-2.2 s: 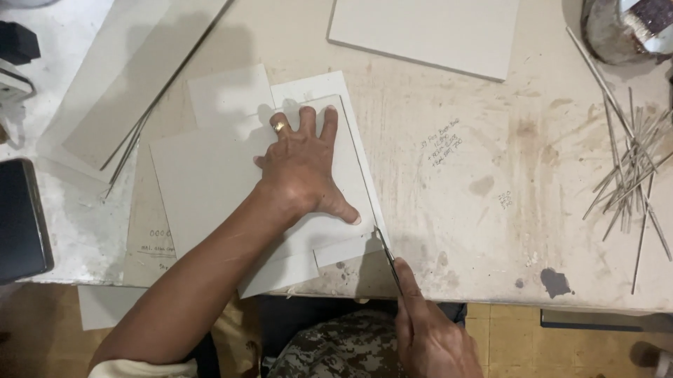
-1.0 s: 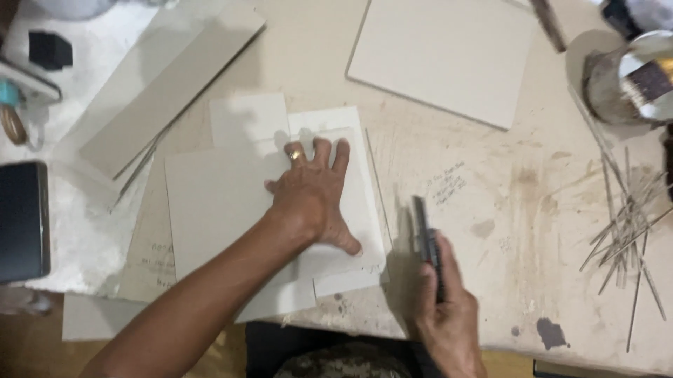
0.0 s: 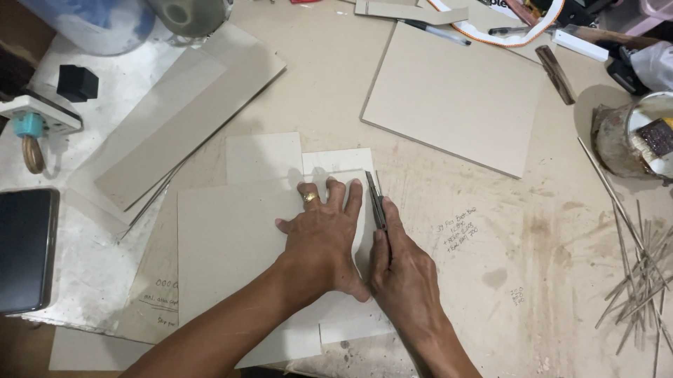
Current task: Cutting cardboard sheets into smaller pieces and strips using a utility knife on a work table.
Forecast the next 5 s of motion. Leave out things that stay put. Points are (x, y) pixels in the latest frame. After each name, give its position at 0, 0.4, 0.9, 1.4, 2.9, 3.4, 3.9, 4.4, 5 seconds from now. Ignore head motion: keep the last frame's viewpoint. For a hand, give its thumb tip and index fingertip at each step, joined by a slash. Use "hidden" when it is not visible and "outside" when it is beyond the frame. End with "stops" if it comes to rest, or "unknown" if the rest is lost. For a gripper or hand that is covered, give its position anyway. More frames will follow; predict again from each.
utility knife: (376, 205) (372, 202) (380, 242) (394, 341) (375, 210) (376, 209) (395, 334) (400, 352) (395, 288)
right hand: (380, 237)/(389, 198) (374, 233)/(382, 192) (386, 280)/(389, 232) outside/(404, 339) (378, 243)/(387, 202) (380, 234)/(386, 197) outside/(407, 327) outside/(417, 356) (398, 325)/(404, 279)

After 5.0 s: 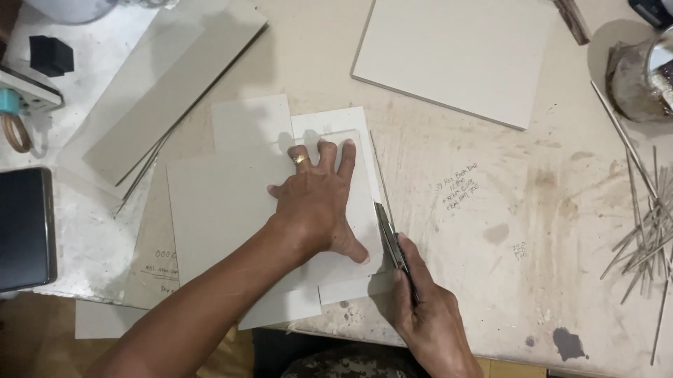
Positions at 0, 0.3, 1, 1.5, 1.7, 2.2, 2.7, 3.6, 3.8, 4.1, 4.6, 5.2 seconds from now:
utility knife: (393, 245) (393, 246) (387, 188) (372, 165) (371, 165) (369, 166) (386, 253) (447, 308) (461, 282) (460, 277) (511, 253) (497, 278)
thin cardboard strip: (371, 194) (371, 194) (371, 194) (371, 194) (371, 194) (371, 194) (371, 194) (371, 194) (371, 194) (437, 186) (522, 129) hidden
left hand: (364, 266)/(348, 146) (365, 266)/(348, 145) (363, 266)/(347, 146) (361, 264)/(348, 146) (361, 263)/(347, 145) (365, 263)/(349, 143) (366, 267)/(346, 145) (369, 261)/(350, 142) (369, 264)/(350, 143) (373, 266)/(354, 147) (371, 265)/(351, 148) (378, 267)/(354, 160)
right hand: (396, 279)/(403, 235) (397, 280)/(402, 237) (391, 225)/(401, 183) (376, 201)/(384, 159) (376, 199)/(382, 157) (373, 195)/(375, 154) (387, 299)/(395, 249) (445, 350)/(459, 304) (457, 321)/(477, 285) (462, 309)/(471, 274) (503, 278)/(524, 246) (475, 303)/(499, 297)

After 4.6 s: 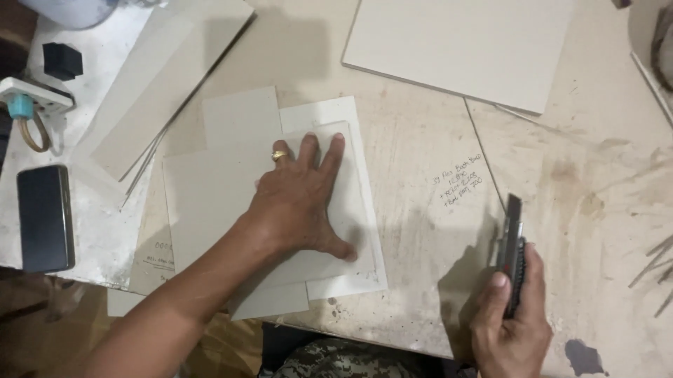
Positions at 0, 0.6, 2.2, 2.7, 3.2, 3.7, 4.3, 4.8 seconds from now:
utility knife: (511, 252) (475, 281) hidden (436, 232) (390, 176) (364, 151) (357, 149) (377, 250)
left hand: (354, 261)/(337, 138) (364, 262)/(341, 151) (351, 173)/(367, 127) (334, 251)/(318, 145) (346, 244)/(334, 127) stops
right hand: (499, 279)/(527, 245) (455, 306)/(475, 302) unknown

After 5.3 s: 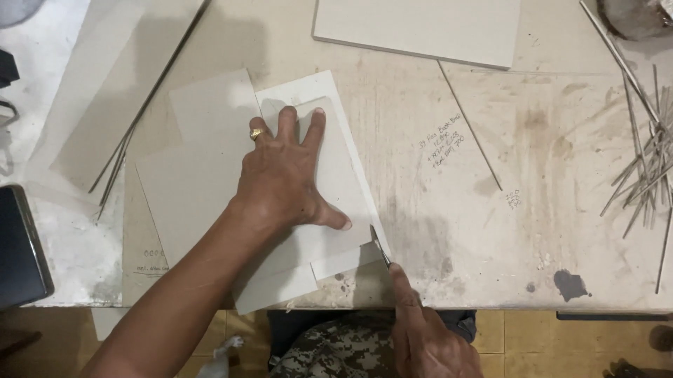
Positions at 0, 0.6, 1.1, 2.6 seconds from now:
utility knife: (382, 250) (391, 271) (390, 231) (420, 140)
right hand: (397, 322)/(394, 268) (404, 337)/(404, 289) (399, 269)/(402, 223) (424, 166)/(434, 128)

